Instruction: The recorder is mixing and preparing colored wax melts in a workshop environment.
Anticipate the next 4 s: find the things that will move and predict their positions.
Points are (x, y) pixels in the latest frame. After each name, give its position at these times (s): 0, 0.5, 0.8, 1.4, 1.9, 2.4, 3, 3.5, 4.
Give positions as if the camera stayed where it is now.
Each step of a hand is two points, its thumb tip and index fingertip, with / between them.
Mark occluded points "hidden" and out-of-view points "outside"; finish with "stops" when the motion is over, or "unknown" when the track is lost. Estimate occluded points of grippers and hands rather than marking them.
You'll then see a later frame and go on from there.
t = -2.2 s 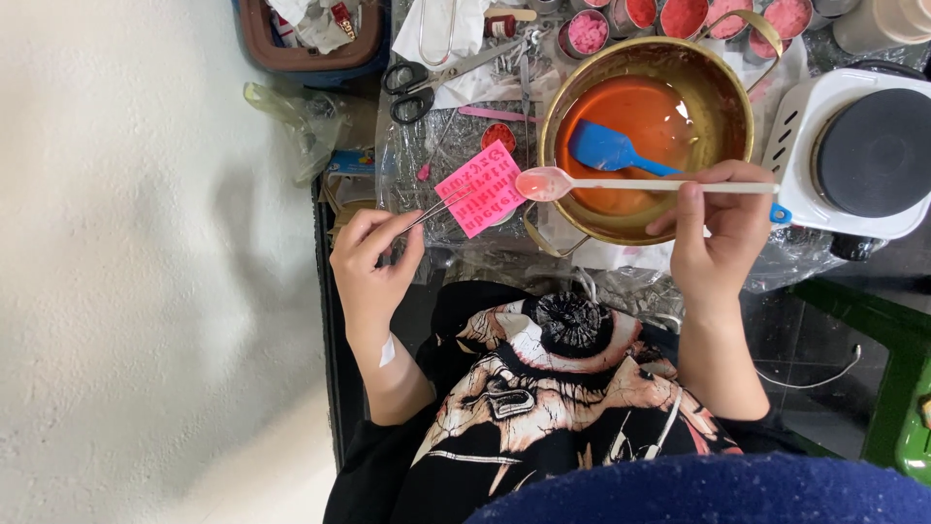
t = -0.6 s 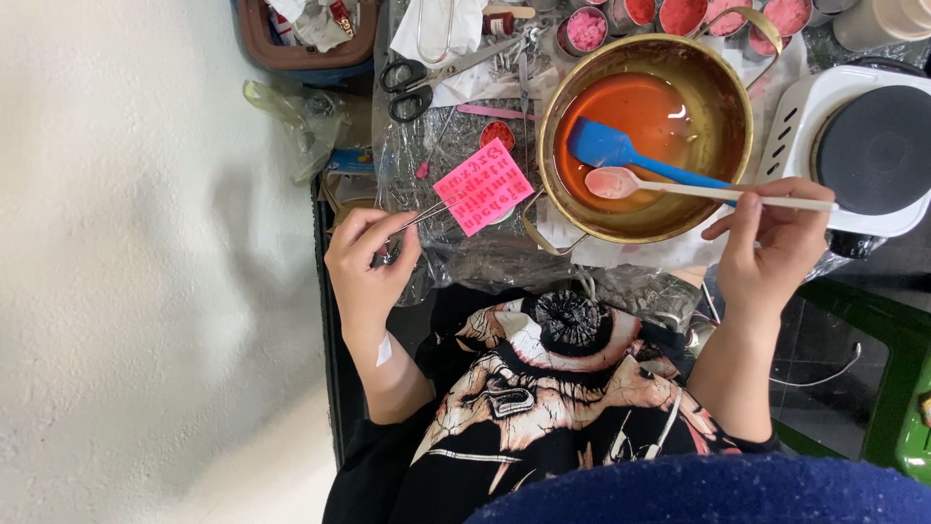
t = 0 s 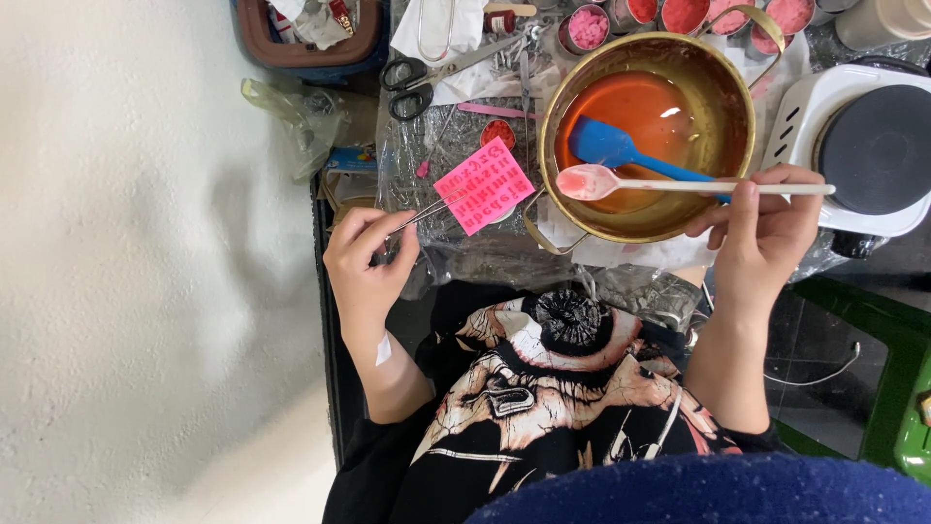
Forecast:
long white plastic spoon: (689, 186) (601, 187) (590, 194) (577, 205) (630, 185) (739, 199) (743, 208) (733, 225) (761, 224)
metal tweezers: (419, 215) (420, 213) (420, 212) (421, 212) (418, 213) (416, 207) (406, 198) (417, 194) (470, 188)
left hand: (412, 226)/(408, 211) (410, 225)/(404, 210) (410, 225)/(404, 210) (410, 226)/(405, 210) (408, 226)/(401, 211) (407, 221)/(400, 206) (394, 215)/(386, 200) (404, 213)/(398, 200) (457, 213)/(454, 194)
right hand: (749, 181)/(760, 188) (647, 186)/(666, 180) (631, 192)/(650, 182) (612, 208)/(631, 198) (682, 184)/(704, 182) (802, 205)/(819, 217) (799, 215)/(819, 228) (765, 264)/(804, 260) (814, 257)/(832, 255)

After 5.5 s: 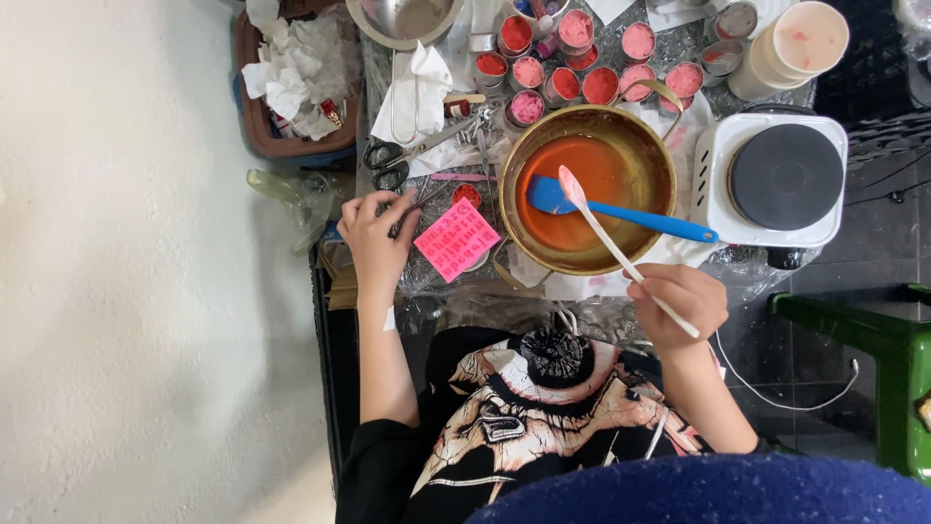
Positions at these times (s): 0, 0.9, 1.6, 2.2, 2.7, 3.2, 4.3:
long white plastic spoon: (618, 253) (562, 242) (388, 226) (420, 196) (421, 188) stops
blue silicone spatula: (615, 211) (615, 211) (630, 206) (609, 217) (628, 228) (684, 217) (683, 228)
left hand: (418, 213)/(414, 193) (564, 257)/(560, 256) (387, 255)/(379, 249) (400, 221)/(397, 214) (401, 214)/(391, 201) (526, 282)/(532, 275) (578, 297)/(597, 289)
right hand: (624, 279)/(651, 278) (560, 291)/(573, 277) (696, 229)/(711, 210) (648, 243)/(647, 241) (677, 230)/(667, 246) (748, 219)/(712, 240) (744, 222)/(705, 245)

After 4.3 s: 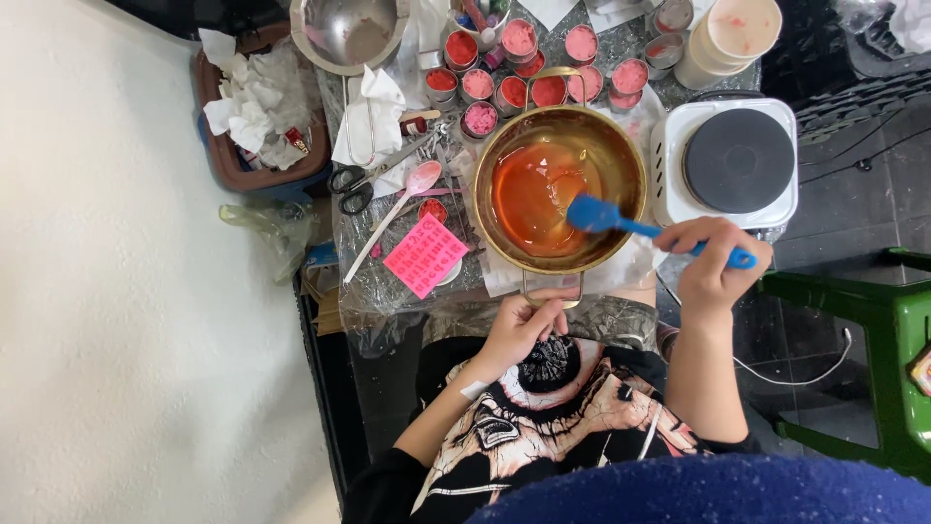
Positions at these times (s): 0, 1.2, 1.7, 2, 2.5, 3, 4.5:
blue silicone spatula: (649, 230) (616, 203) (610, 208) (607, 207) (606, 207) (607, 207) (594, 216)
left hand: (558, 306)/(576, 296) (510, 282)/(510, 275) (478, 259)/(461, 245) (478, 258)/(464, 246) (478, 258)/(459, 239) (478, 257)/(470, 241) (527, 209)/(525, 206)
right hand: (702, 220)/(670, 246) (680, 204)/(650, 228) (661, 212)/(635, 229) (657, 212)/(633, 230) (655, 216)/(632, 233) (657, 214)/(635, 233) (628, 250)/(644, 230)

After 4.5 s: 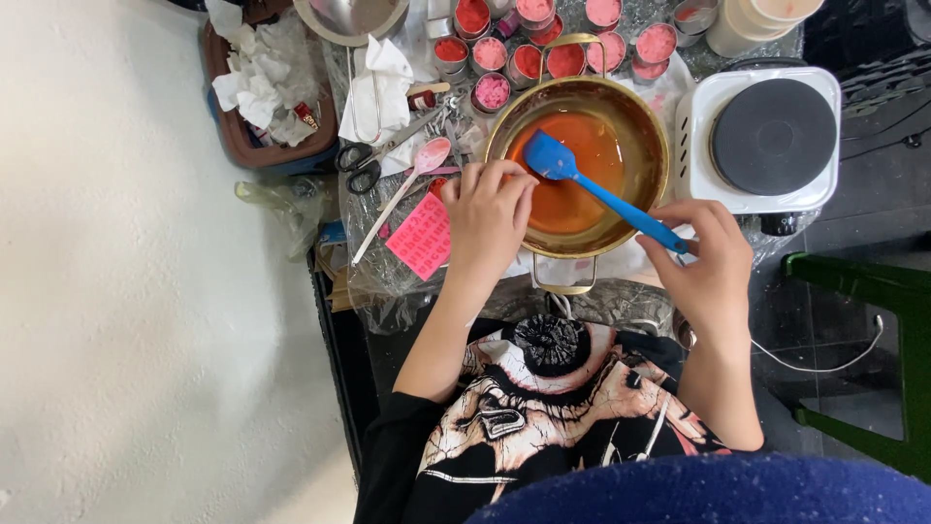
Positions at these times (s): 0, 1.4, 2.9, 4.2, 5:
blue silicone spatula: (605, 196) (641, 221) (617, 245) (610, 241) (615, 199)
left hand: (533, 188)/(531, 186) (535, 197)/(526, 197) (534, 198)/(541, 194) (557, 200)/(550, 198) (521, 258)/(518, 244)
right hand: (641, 235)/(659, 213) (656, 234)/(671, 245) (641, 245)/(639, 253) (631, 243)/(632, 246) (623, 224)/(635, 221)

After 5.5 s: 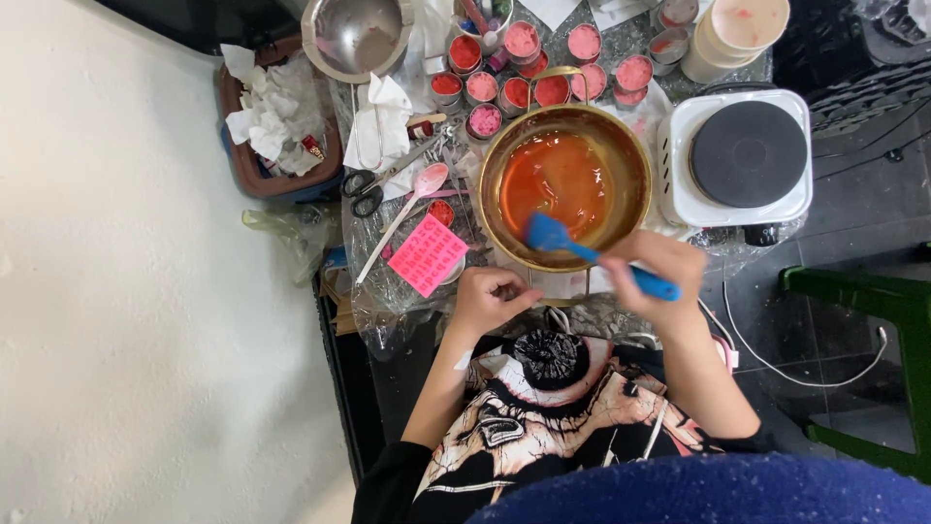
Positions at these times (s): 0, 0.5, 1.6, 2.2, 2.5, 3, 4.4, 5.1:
blue silicone spatula: (591, 255) (591, 220) (602, 242) (570, 223) stops
left hand: (538, 290)/(523, 291) (540, 288)/(522, 289) (543, 294)/(523, 290) (544, 293)/(525, 292) (562, 310)/(531, 315) (631, 259)/(632, 228) (603, 244)/(598, 236) (621, 277)/(620, 254)
right hand: (604, 247)/(611, 249) (610, 229)/(609, 239) (626, 231)/(620, 244) (594, 312)/(592, 247) (796, 171)/(696, 134) (746, 148)/(640, 92) (737, 158)/(631, 115) (762, 134)/(669, 84)

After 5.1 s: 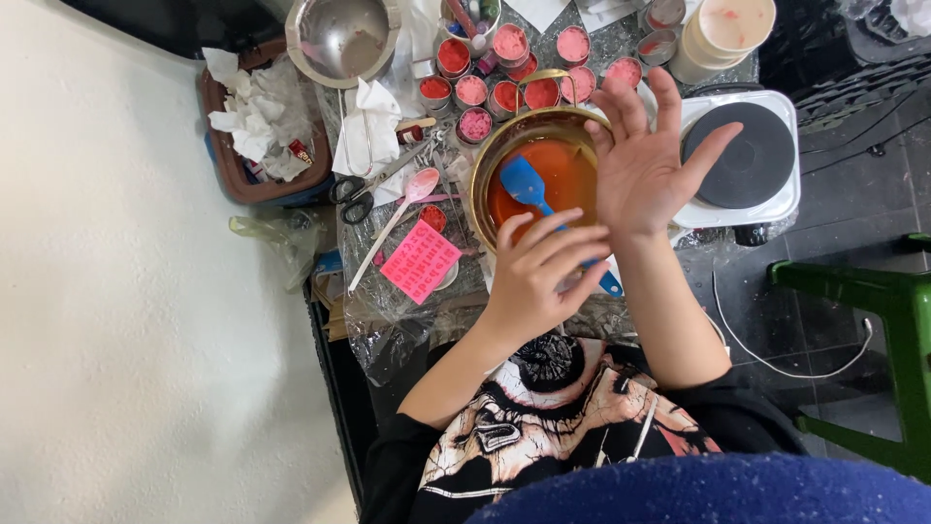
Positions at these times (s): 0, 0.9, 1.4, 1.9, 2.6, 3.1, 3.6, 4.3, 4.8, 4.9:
brass pot with two handles: (554, 191) (554, 191) (554, 191) (554, 191) (554, 191) (554, 191) (550, 172) stops
pink silicone alphabet mold: (420, 262) (420, 262) (420, 262) (420, 262) (420, 262) (417, 256) (391, 258) stops
small round jar: (444, 277) (444, 277) (444, 277) (444, 277) (440, 275) (438, 275) (410, 279) stops
left hand: (608, 273)/(607, 250) (476, 205)/(539, 173) (501, 212)/(567, 198) (486, 204)/(561, 194) (486, 282)/(474, 263) (451, 283)/(370, 259) (419, 281)/(338, 260) stops
right hand: (744, 126)/(651, 78) (604, 176)/(601, 145) (562, 200)/(551, 189) (570, 208)/(566, 171) (573, 210)/(581, 201) (486, 270)/(478, 249) (537, 252)/(500, 229) (458, 211)/(450, 186) (461, 233)/(453, 190) (477, 265)/(470, 223)

